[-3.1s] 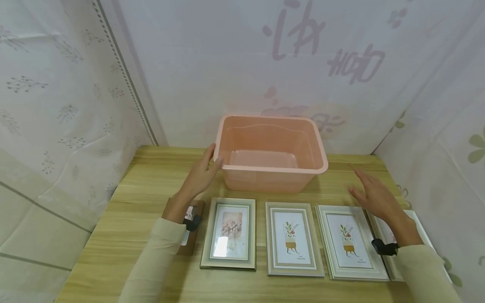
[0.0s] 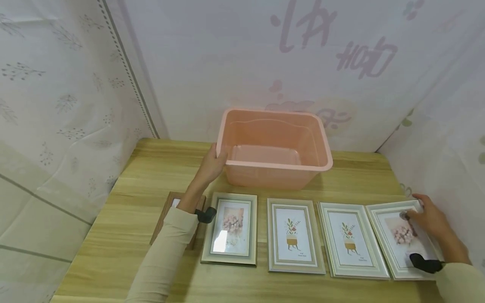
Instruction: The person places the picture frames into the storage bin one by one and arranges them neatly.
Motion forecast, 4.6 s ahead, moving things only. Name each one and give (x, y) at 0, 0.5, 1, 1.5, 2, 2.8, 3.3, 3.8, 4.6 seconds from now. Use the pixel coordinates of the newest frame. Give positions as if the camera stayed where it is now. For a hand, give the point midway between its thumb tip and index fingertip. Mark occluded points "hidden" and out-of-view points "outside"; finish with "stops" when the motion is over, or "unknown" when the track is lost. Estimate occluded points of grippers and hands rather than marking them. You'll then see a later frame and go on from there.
white picture frame with pink flower print: (403, 239) (405, 234) (411, 224) (406, 205) (395, 190) (384, 161) (381, 142) (372, 129) (353, 113)
right hand: (412, 203) (414, 196) (423, 188) (425, 165) (410, 158) (411, 132) (417, 115) (409, 102) (389, 88)

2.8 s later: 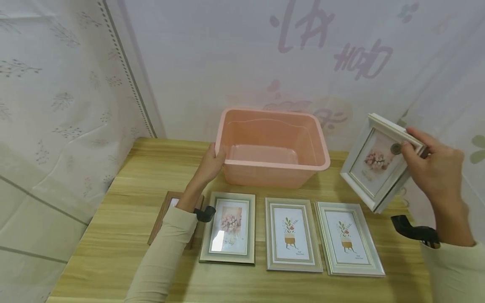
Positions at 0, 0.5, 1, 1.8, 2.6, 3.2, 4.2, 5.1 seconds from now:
white picture frame with pink flower print: (380, 162) (378, 144) (369, 132) (352, 115) (329, 120) (314, 133) (304, 139) (301, 142)
right hand: (407, 134) (412, 118) (405, 105) (386, 91) (353, 102) (329, 116) (311, 120) (308, 127)

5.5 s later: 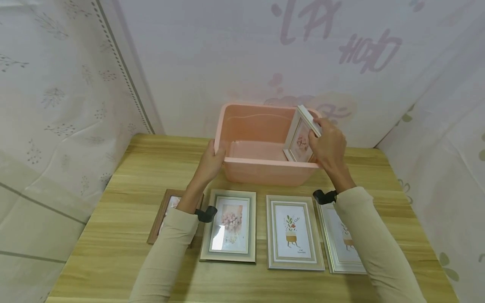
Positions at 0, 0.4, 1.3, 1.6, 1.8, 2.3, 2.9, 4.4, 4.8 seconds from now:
right hand: (310, 124) (309, 123) (313, 124) (313, 125) (314, 126) (315, 126) (325, 120) (340, 181) (341, 197)

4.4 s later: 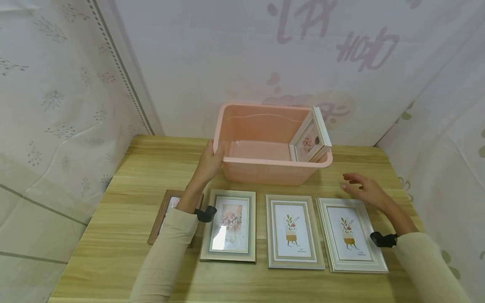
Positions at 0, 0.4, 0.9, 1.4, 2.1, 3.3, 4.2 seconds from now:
white picture frame with potted plant print: (351, 234) (351, 234) (351, 234) (353, 235) (354, 220) (363, 197) (356, 168)
right hand: (339, 181) (340, 197) (341, 206) (344, 205) (358, 190) (365, 172) (365, 146)

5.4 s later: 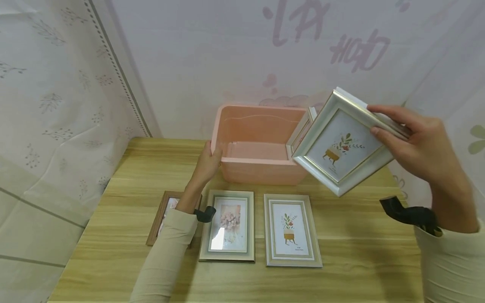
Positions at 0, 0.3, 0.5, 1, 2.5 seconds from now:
white picture frame with potted plant print: (347, 143) (342, 138) (339, 135) (335, 130) (334, 108)
right hand: (369, 121) (364, 115) (362, 112) (360, 104) (360, 84)

